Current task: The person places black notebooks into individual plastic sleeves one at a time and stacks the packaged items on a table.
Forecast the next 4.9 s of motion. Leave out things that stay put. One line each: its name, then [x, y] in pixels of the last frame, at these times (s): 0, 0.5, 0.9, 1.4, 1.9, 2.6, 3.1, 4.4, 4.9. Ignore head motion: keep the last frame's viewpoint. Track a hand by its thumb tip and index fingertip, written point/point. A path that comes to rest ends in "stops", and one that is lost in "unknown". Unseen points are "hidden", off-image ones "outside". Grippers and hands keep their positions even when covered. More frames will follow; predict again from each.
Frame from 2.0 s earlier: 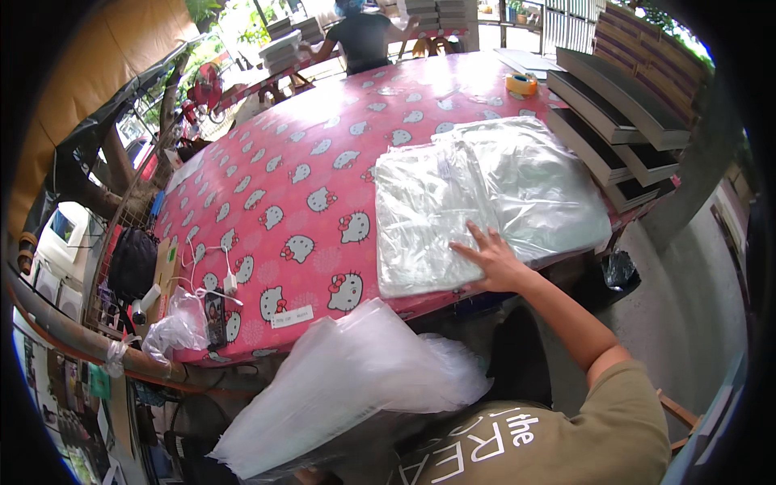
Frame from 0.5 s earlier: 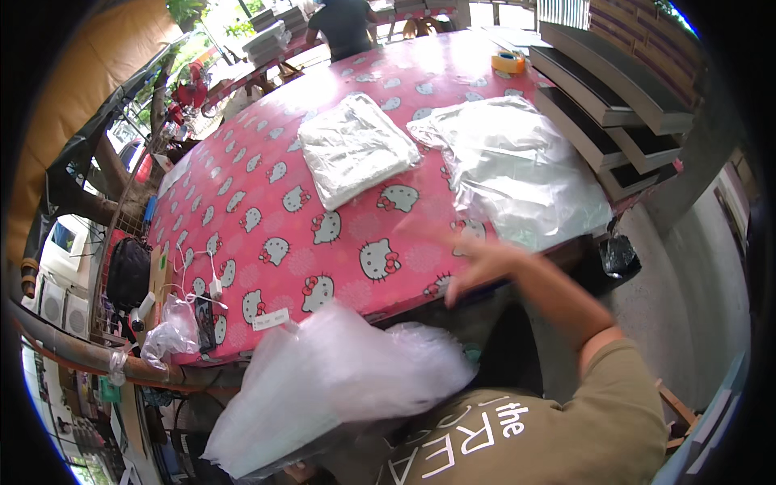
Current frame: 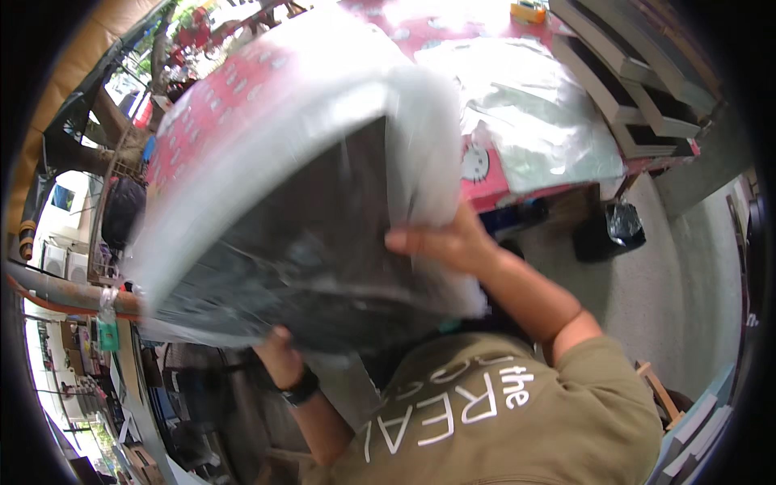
stack of plastic-wrapped black notebooks: [309, 218] [288, 107] [289, 71] [232, 76] [347, 79] [314, 129] [327, 130] [325, 101] [313, 108]
left hand: [272, 326]/[248, 299] [246, 158]/[243, 148] [252, 171]/[245, 152] [300, 185]/[306, 173] [232, 143]/[223, 93] [225, 155]/[217, 102] [234, 147]/[225, 91] [235, 140]/[224, 103] [222, 166]/[205, 116]
right hand: [388, 242]/[383, 186] [379, 57]/[383, 39] [367, 92]/[390, 47] [255, 72]/[257, 19] [256, 138]/[254, 93] [346, 119]/[341, 70] [289, 58]/[330, 53] [401, 48]/[449, 54] [420, 140]/[440, 113]

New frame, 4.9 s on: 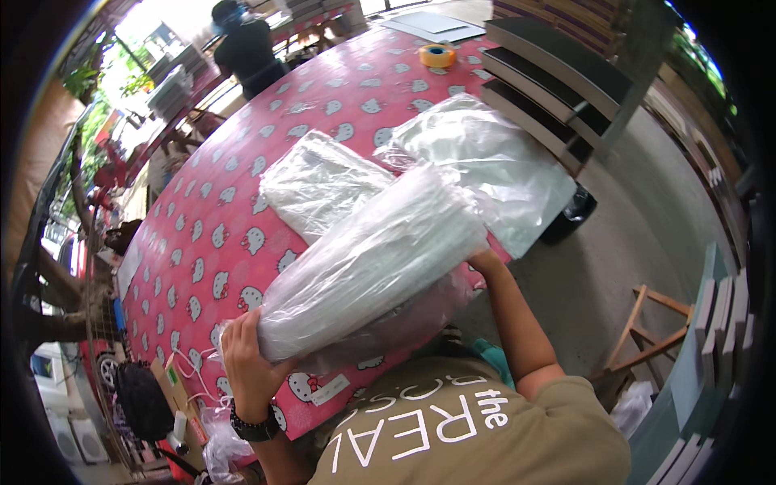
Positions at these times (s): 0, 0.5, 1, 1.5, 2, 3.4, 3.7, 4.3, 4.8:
stack of plastic-wrapped black notebooks: [370, 273] [367, 292] [283, 291] [261, 310] [246, 284] [220, 269] stops
left hand: [301, 356]/[249, 312] [305, 362]/[284, 351] [266, 358]/[277, 344] [279, 372]/[290, 360] [256, 348]/[265, 338] [221, 331]/[216, 322] [486, 329]/[505, 323] [556, 62]/[560, 44] [452, 74]/[447, 62]
right hand: [443, 252]/[445, 219] [468, 237]/[464, 209] [269, 200]/[282, 192] [221, 266]/[231, 249] [304, 275]/[315, 270] [367, 292]/[363, 289] [456, 296]/[451, 288] [599, 277]/[598, 272] [589, 290]/[586, 296]

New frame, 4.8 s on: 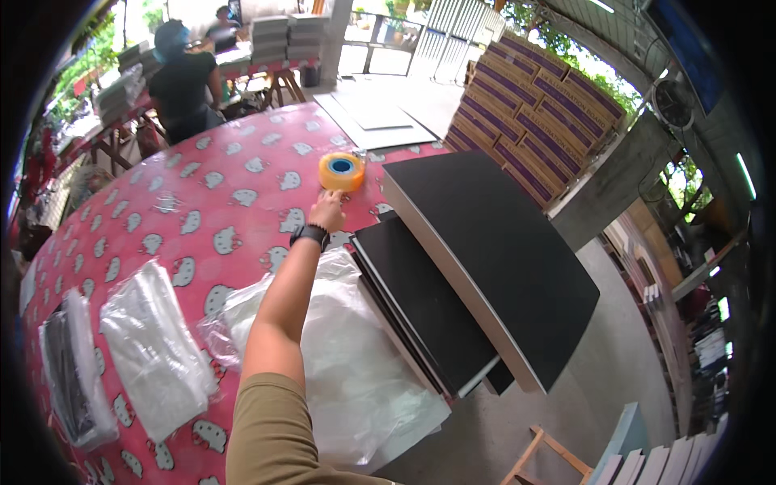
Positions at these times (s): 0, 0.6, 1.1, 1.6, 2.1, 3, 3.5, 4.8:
yellow tape roll in dispenser: [342, 171] [309, 197] [220, 270] stops
stack of unwrapped black notebooks: [491, 255] [491, 255] [491, 255] [491, 255] [491, 255] [469, 287] [464, 354] [164, 447]
left hand: [338, 210]/[337, 189] [317, 211]/[313, 203] [218, 296]/[187, 278] [184, 368]/[156, 347] [409, 357]/[403, 325] [432, 391]/[402, 350] [408, 471]/[430, 434] outside
right hand: [451, 475]/[447, 479] [468, 467]/[465, 470] [465, 443]/[461, 439] [456, 443]/[453, 443] [564, 373]/[551, 362] [576, 360]/[557, 349] [582, 381]/[554, 365] outside/[205, 465]

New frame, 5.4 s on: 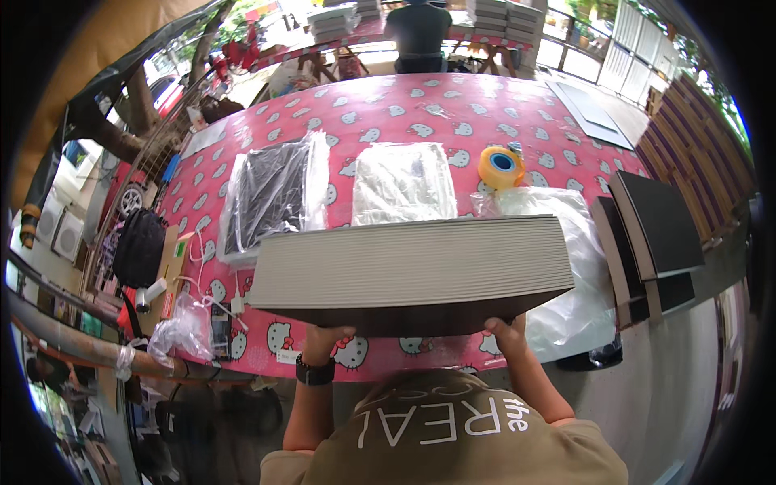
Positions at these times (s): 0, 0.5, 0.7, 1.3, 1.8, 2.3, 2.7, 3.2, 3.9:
stack of unwrapped black notebooks: [410, 276] [437, 277] [438, 267] [431, 276] [348, 316] [344, 326] [372, 288] [380, 316] [481, 333]
left hand: [354, 329]/[345, 306] [365, 341]/[355, 306] [367, 334]/[354, 300] [364, 338]/[369, 316] [394, 342]/[393, 313] [370, 351]/[367, 325] [346, 352]/[342, 330] [312, 348]/[284, 321] [436, 400]/[434, 318]
right hand: [482, 325]/[492, 289] [494, 328]/[507, 287] [497, 320]/[515, 279] [488, 321]/[511, 274] [386, 363]/[391, 275] [395, 364]/[400, 277] [449, 327]/[474, 267] [455, 346]/[452, 313] [458, 355]/[456, 331]

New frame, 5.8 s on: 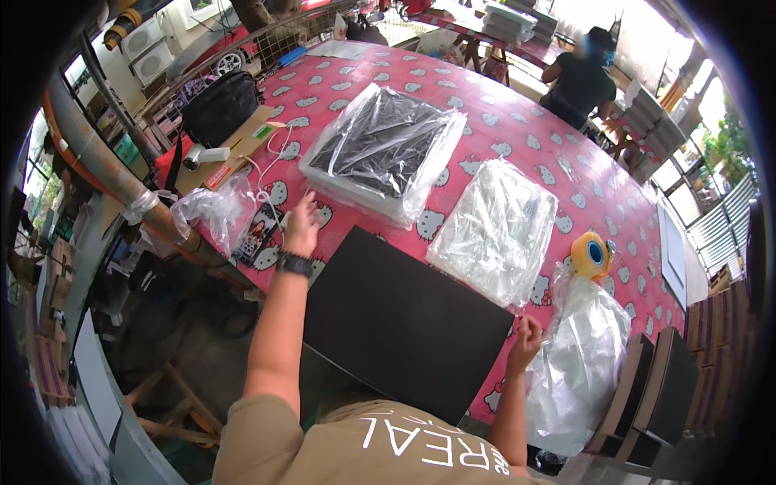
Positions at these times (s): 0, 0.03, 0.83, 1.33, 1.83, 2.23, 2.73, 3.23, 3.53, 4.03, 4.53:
stack of plastic-wrapped black notebooks: [383, 149] [383, 149] [390, 151] [389, 153] [397, 154] [390, 154] [395, 153] [406, 139] [409, 138] [406, 132] [407, 128]
stack of unwrapped black notebooks: [404, 324] [407, 324] [413, 330] [405, 334] [401, 333] [391, 311] [391, 311] [391, 311] [391, 311] [391, 311] [409, 325]
left hand: [307, 196]/[312, 199] [319, 186]/[324, 191] [325, 162]/[320, 168] [329, 191]/[319, 177] [341, 194]/[332, 182] [322, 184]/[326, 182] [332, 173]/[329, 177] [340, 143]/[343, 151] [342, 139]/[346, 148] [342, 133]/[342, 145] [329, 266]/[325, 262]
right hand: [526, 321]/[522, 320] [524, 325]/[521, 324] [516, 333]/[517, 332] [514, 336]/[516, 334] [514, 338]/[513, 336] [515, 249]/[511, 240] [438, 195]/[429, 197] [438, 178]/[431, 181] [439, 173]/[432, 177] [438, 179]/[434, 184] [498, 428]/[496, 436]

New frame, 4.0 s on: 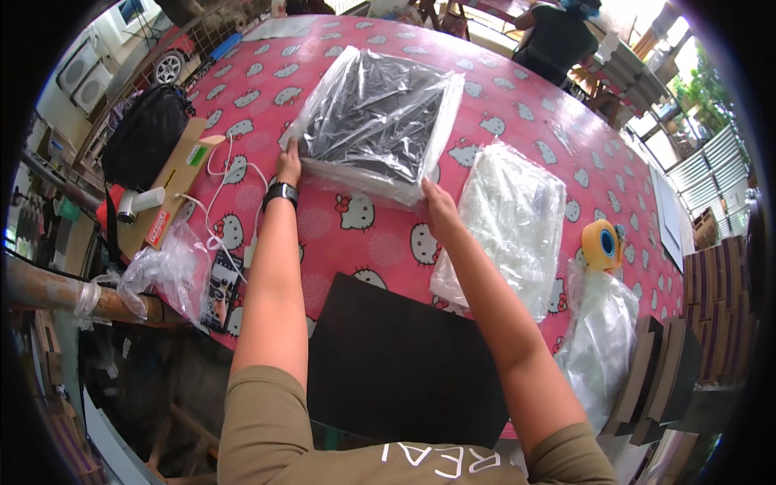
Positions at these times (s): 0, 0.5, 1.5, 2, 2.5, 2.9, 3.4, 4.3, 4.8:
stack of unwrapped black notebooks: [406, 361] [424, 373] [410, 385] [408, 374] [421, 355] [426, 366] [431, 386] [443, 429] [438, 420]
left hand: [294, 134]/[296, 146] [315, 322]/[308, 310] [289, 323]/[278, 323] [291, 314]/[276, 309] [311, 283]/[298, 273] [293, 294]/[309, 291] [283, 355]/[296, 346] outside [386, 444]/[384, 418]
right hand: [427, 179]/[420, 181] [525, 443]/[523, 449] [375, 441]/[374, 437] [371, 422]/[373, 419] [408, 410]/[410, 407] [434, 417]/[435, 414] [426, 424]/[429, 418] [451, 472]/[460, 445] [468, 465]/[474, 437]

